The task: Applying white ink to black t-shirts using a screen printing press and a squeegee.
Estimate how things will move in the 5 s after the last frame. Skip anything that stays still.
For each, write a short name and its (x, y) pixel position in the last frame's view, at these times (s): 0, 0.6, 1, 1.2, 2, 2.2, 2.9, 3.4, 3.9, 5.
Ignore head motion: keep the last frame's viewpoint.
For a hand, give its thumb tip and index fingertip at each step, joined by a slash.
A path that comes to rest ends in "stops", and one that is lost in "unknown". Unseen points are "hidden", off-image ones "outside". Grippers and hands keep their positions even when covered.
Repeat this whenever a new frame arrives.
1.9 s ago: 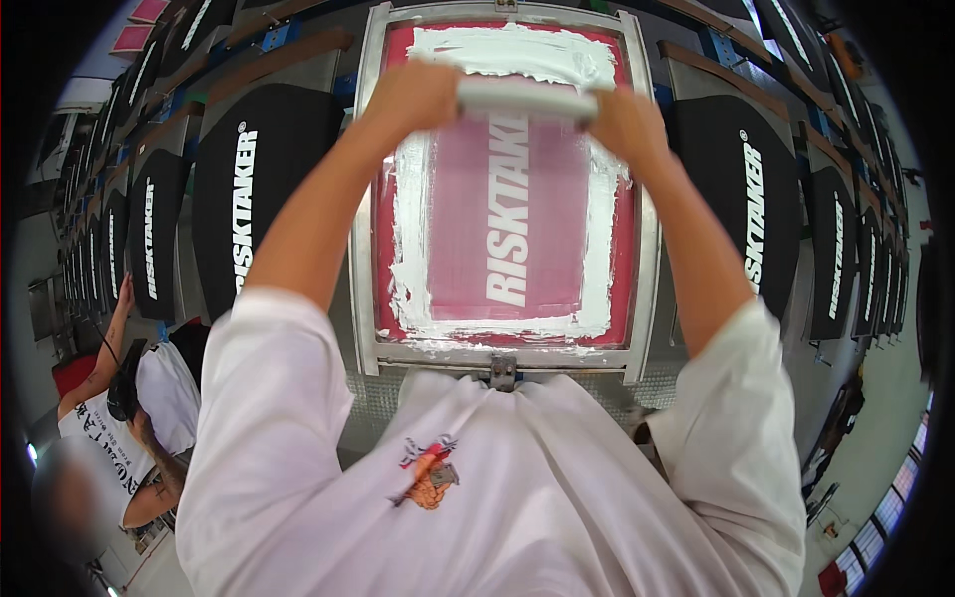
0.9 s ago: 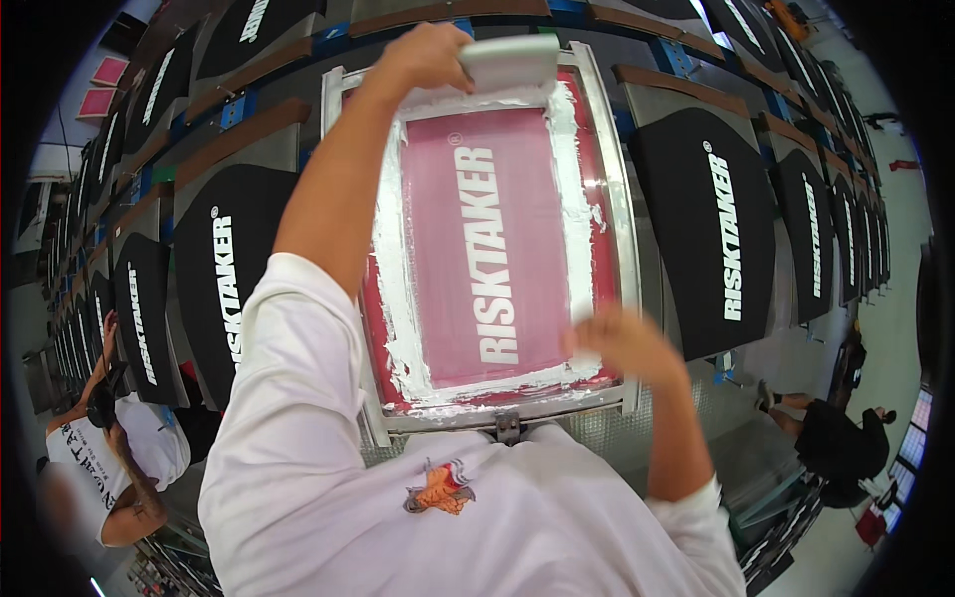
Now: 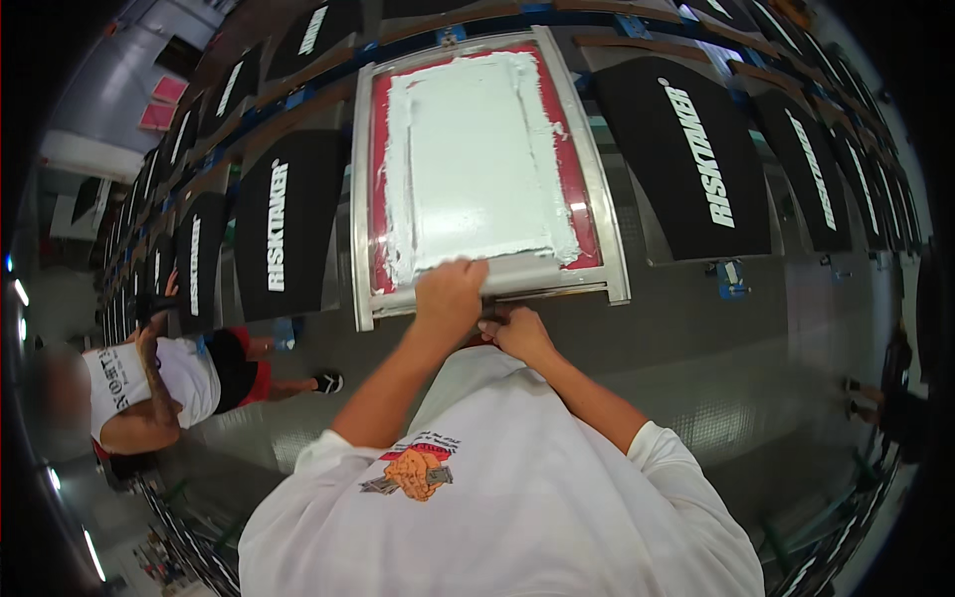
metal-handled squeegee: (492, 275) (392, 209) (499, 179) (506, 171) (561, 83) (592, 78) (641, 233) (632, 250) (592, 72) (626, 197)
aluminium printing screen with red mesh: (477, 172) (482, 182) (603, 163) (607, 165) (615, 157) (610, 162) (604, 161) (608, 155) stops
left hand: (471, 280)/(477, 263) (384, 202)/(379, 205) (478, 169)/(469, 170) (503, 160)/(494, 163) (559, 99)/(546, 82) (578, 84)/(582, 70) (603, 239)/(623, 220) (582, 258)/(588, 246) (549, 80)/(549, 75) (568, 201)/(574, 193)
right hand: (485, 325)/(489, 325) (625, 229)/(628, 242) (714, 245)/(701, 258) (735, 242)/(721, 260) (684, 311)/(685, 309) (632, 342)/(636, 344) (631, 317)/(628, 319) (682, 262)/(674, 232) (644, 88)/(636, 75) (674, 196)/(666, 189)

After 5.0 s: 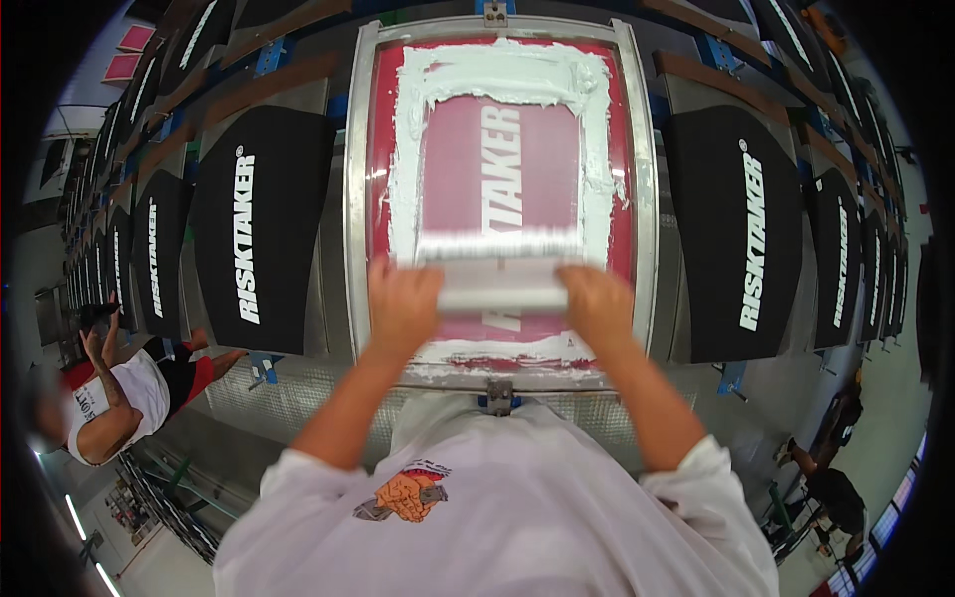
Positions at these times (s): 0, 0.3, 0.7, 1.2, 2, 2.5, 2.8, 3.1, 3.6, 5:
metal-handled squeegee: (501, 281) (507, 66) (510, 21) (496, 181) (393, 238) (413, 252) (610, 257) (676, 256) (687, 251) (745, 354)
aluminium printing screen with red mesh: (501, 200) (501, 200) (501, 200) (512, 211) (526, 192) (552, 198) (693, 228) (718, 235) (722, 233) (728, 235)
left hand: (429, 283)/(437, 274) (441, 82)/(446, 69) (486, 45)/(493, 21) (484, 184)/(494, 164) (378, 239)/(368, 230) (401, 254)/(393, 232) (616, 259)/(594, 244) (687, 256)/(662, 242) (695, 250)/(672, 235) (733, 360)/(743, 342)
right hand: (571, 278)/(562, 270) (575, 92)/(566, 66) (543, 364)/(546, 373) (492, 407)/(503, 401) (642, 319)/(652, 316) (685, 328)/(671, 333) (777, 341)/(759, 345) (796, 329)/(778, 336) (791, 324)/(786, 322) (748, 396)/(749, 378)

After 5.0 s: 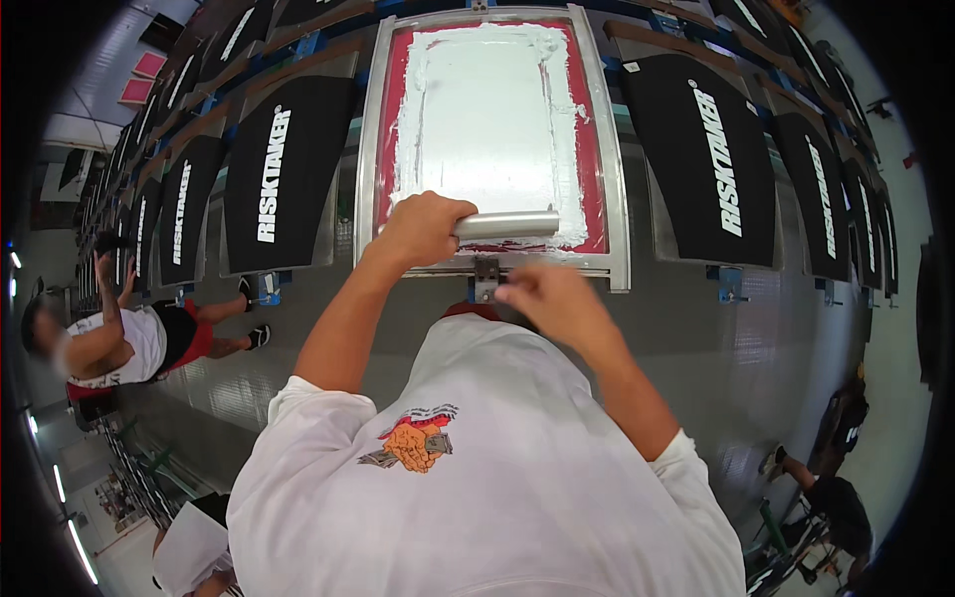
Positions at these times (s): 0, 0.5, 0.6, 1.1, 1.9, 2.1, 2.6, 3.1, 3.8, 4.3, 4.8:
metal-handled squeegee: (480, 228) (488, 152) (488, 77) (487, 202) (495, 121) (495, 37) (507, 9) (495, 137) (384, 162) (436, 144) (631, 144)
aluminium printing screen with red mesh: (488, 142) (488, 142) (488, 142) (488, 142) (488, 142) (488, 142) (488, 142) (501, 142) (493, 137) (567, 134) (695, 163)
left hand: (448, 230)/(471, 214) (439, 151)/(444, 147) (445, 84)/(447, 82) (430, 205)/(440, 195) (441, 132)/(452, 119) (452, 49)/(456, 43) (489, 22)/(492, 7) (471, 143)/(484, 131) (383, 159)/(379, 164) (437, 141)/(430, 143) (635, 142)/(618, 143)
right hand: (506, 285)/(519, 270) (543, 149)/(543, 148) (540, 79)/(541, 80) (547, 192)/(542, 192) (550, 118)/(542, 114) (545, 49)/(539, 39) (519, 299)/(525, 316) (482, 304)/(494, 304) (602, 231)/(615, 239) (697, 231)/(673, 249) (785, 247)/(768, 265)

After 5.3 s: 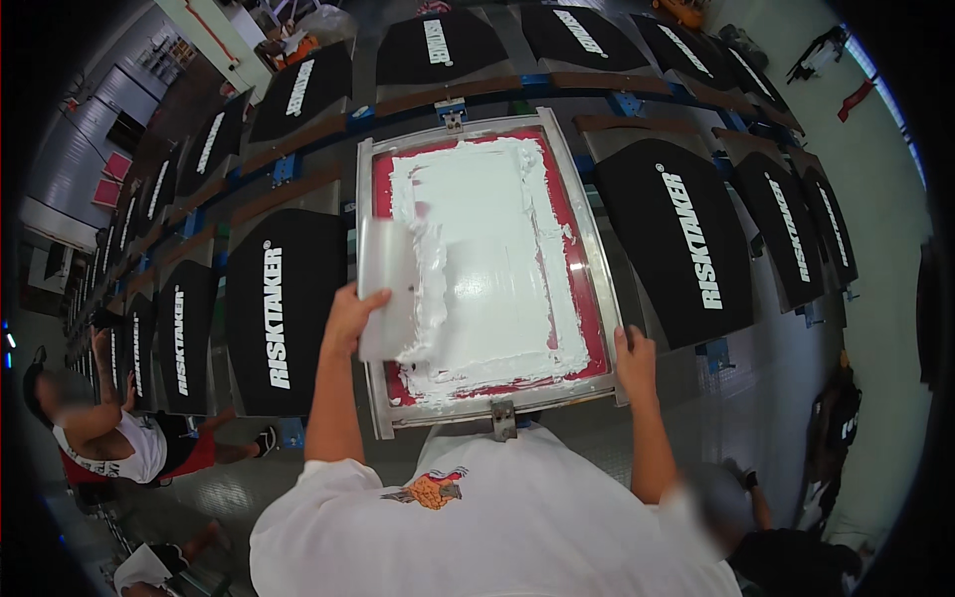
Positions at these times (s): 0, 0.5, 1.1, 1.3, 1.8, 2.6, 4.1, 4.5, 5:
metal-handled squeegee: (391, 290) (467, 200) (492, 351) (490, 371) (478, 282) (470, 182) (458, 154) (499, 361) (399, 308)
left hand: (389, 288)/(384, 284) (446, 202)/(455, 189) (459, 367)/(474, 346) (460, 379)/(475, 362) (430, 288)/(434, 286) (427, 205)/(429, 196) (444, 165)/(446, 146) (474, 361)/(485, 348) (401, 314)/(384, 310)
right hand: (619, 328)/(630, 332) (509, 443)/(518, 440) (506, 422)/(510, 419) (518, 411)/(523, 388) (531, 268)/(530, 270) (519, 188)/(513, 182) (505, 441)/(507, 440) (497, 422)/(506, 416) (553, 381)/(561, 380)

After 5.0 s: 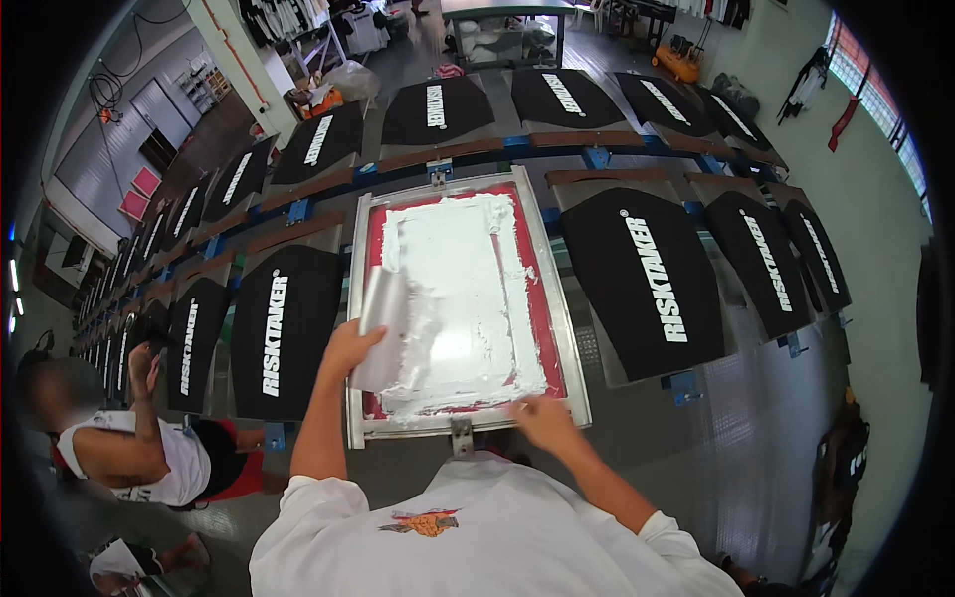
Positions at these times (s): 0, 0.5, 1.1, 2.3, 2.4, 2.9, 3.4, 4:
metal-handled squeegee: (384, 328) (388, 331) (575, 289) (666, 267) (679, 292) (676, 355) (633, 202) (636, 203)
aluminium printing screen with red mesh: (458, 303) (491, 295) (645, 278) (644, 284) (645, 283) (654, 274) stops
left hand: (383, 332)/(372, 330) (389, 331)/(386, 329) (579, 287)/(564, 290) (645, 274)/(653, 261) (660, 302)/(666, 288) (644, 371)/(647, 363) (606, 214)/(598, 207) (606, 214)/(604, 208)
right hand: (514, 403)/(525, 406) (612, 348)/(603, 365) (737, 315)/(727, 338) (680, 412)/(678, 411) (682, 408)/(678, 406) (709, 350)/(707, 346) (669, 209)/(661, 205) (671, 210)/(661, 204)

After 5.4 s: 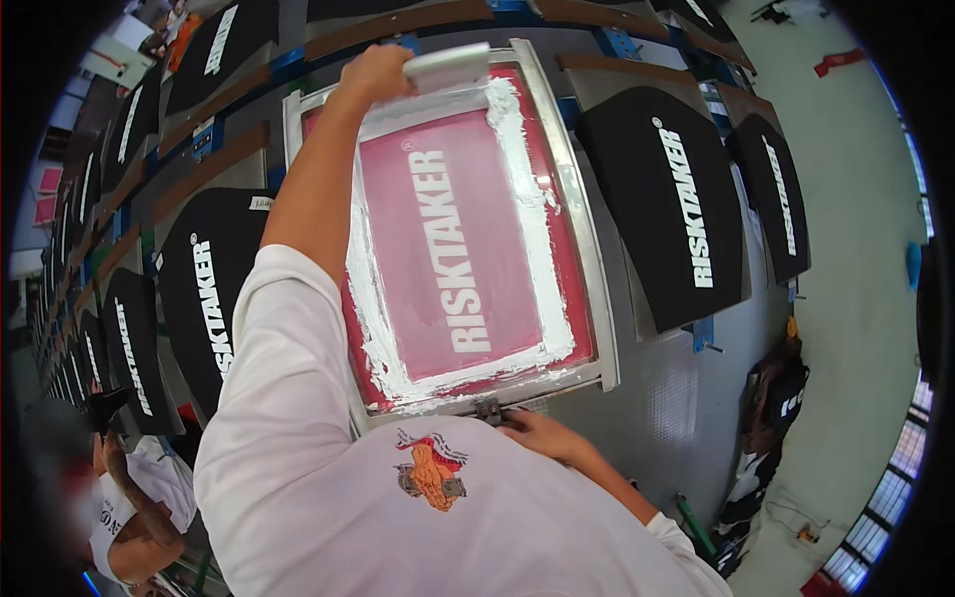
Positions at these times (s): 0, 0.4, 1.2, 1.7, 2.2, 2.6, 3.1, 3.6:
metal-handled squeegee: (430, 75) (438, 209) (330, 290) (405, 262) (597, 209) (620, 218) (661, 141) (713, 268)
aluminium printing screen with red mesh: (452, 236) (451, 236) (446, 241) (539, 220) (662, 205) (663, 206) (645, 208) (669, 206)
left hand: (415, 94)/(418, 66) (420, 226)/(426, 199) (326, 289)/(321, 285) (409, 258)/(398, 247) (607, 209)/(582, 206) (630, 214)/(605, 206) (644, 140)/(655, 127) (700, 282)/(706, 262)
right hand: (499, 429)/(506, 427) (480, 419)/(485, 412) (591, 317)/(603, 308) (677, 307)/(657, 311) (749, 267)/(733, 279) (745, 274)/(746, 269) (692, 361)/(688, 359) (698, 347)/(693, 344)

